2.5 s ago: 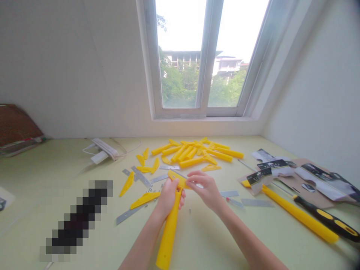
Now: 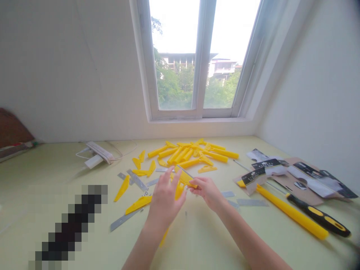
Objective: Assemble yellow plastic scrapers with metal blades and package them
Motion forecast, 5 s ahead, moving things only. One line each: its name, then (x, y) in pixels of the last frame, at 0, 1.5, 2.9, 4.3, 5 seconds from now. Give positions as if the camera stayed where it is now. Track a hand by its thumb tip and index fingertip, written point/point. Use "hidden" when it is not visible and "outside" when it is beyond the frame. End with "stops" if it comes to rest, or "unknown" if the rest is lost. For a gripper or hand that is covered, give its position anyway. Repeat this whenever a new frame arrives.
yellow plastic scraper with metal blade: (179, 192) (183, 182) (171, 194) (177, 201) (171, 193)
left hand: (182, 189)/(182, 170) (178, 195)/(190, 181) (180, 177)/(175, 162) (190, 189)/(188, 173) (181, 178)/(175, 164)
right hand: (190, 181)/(190, 184) (198, 172)/(193, 180) (186, 195)/(186, 198) (199, 176)/(200, 180) (230, 205)/(230, 200)

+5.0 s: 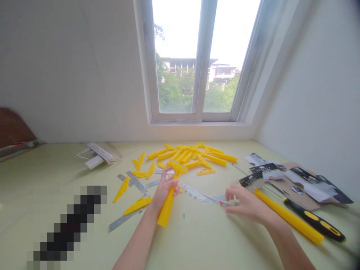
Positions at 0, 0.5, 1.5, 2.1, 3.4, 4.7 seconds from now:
small thin screwdriver: (222, 203) (205, 174) (203, 178) (204, 179) stops
left hand: (180, 180)/(174, 167) (181, 181)/(174, 167) (182, 181)/(178, 169) (183, 181)/(176, 167) (183, 185)/(180, 171) (179, 188)/(180, 176)
right hand: (228, 209)/(228, 203) (209, 175)/(207, 176) (208, 180)/(204, 181) (209, 180)/(205, 181) (207, 182)/(209, 182) (210, 182)/(209, 181)

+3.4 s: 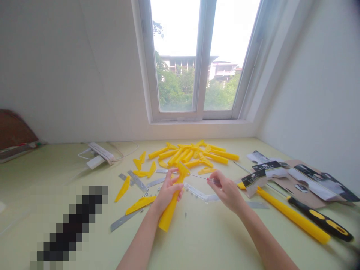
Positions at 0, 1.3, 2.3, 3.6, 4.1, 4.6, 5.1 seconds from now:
right hand: (209, 181)/(210, 181) (212, 181)/(211, 180) (203, 172)/(203, 169) (211, 173)/(208, 172) (205, 177)/(201, 169) (209, 172)/(208, 168) (211, 176)/(207, 173)

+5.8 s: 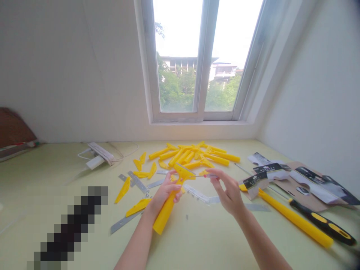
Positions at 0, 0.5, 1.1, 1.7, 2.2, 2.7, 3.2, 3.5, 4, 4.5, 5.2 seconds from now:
small thin screwdriver: (206, 176) (208, 177) (206, 177) (207, 178) (206, 177) (206, 177) (206, 177) (206, 177) (208, 181) (207, 184) hidden
left hand: (181, 187)/(181, 174) (183, 189)/(182, 175) (182, 188)/(180, 174) (184, 189)/(182, 173) (182, 188)/(181, 174) (183, 188)/(181, 173) (183, 187)/(181, 173) (182, 187)/(182, 175) (177, 180)/(171, 169) (180, 182)/(175, 169) (182, 185)/(180, 171)
right hand: (213, 178)/(207, 172) (212, 177)/(212, 178) (212, 177)/(207, 173) (209, 178)/(209, 177) (212, 178)/(208, 177) (210, 177)/(209, 177) (210, 177)/(210, 176) (208, 178)/(209, 178) (213, 181)/(215, 182) (200, 197)/(196, 195) (202, 198)/(197, 202)

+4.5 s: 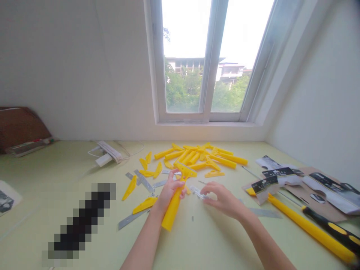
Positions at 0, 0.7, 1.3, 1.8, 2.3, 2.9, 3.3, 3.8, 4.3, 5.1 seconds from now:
yellow plastic scraper with metal blade: (176, 197) (179, 200) (181, 205) (188, 213) (188, 214) (186, 207) (180, 202) (181, 204) (182, 203) (185, 208)
small thin screwdriver: (214, 187) hidden hidden hidden hidden hidden (217, 189) (216, 174) (209, 176) (216, 179)
left hand: (186, 182)/(181, 170) (188, 186)/(186, 172) (193, 191)/(190, 176) (200, 200)/(199, 183) (201, 202)/(202, 186) (197, 193)/(192, 176) (190, 185)/(183, 172) (192, 187)/(186, 174) (192, 188)/(187, 174) (197, 196)/(194, 180)
right hand: (206, 199)/(202, 197) (208, 200)/(203, 204) (209, 182)/(205, 183) (205, 181)/(203, 183) (204, 182)/(204, 183) (216, 178)/(214, 178) (224, 190)/(225, 191) (225, 176)/(218, 174) (219, 179)/(212, 176) (226, 180)/(222, 178)

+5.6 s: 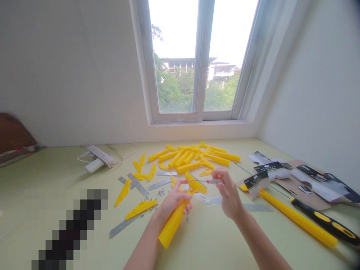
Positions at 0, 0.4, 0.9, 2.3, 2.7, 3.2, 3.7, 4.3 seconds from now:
left hand: (191, 196)/(189, 182) (190, 197)/(188, 179) (186, 193)/(184, 176) (187, 193)/(183, 175) (186, 192)/(183, 175) stops
right hand: (218, 180)/(212, 179) (215, 178)/(216, 174) (215, 178)/(213, 173) (215, 179)/(211, 176) (215, 179)/(209, 171) (214, 180)/(213, 182) (215, 179)/(213, 176) (215, 180)/(212, 176)

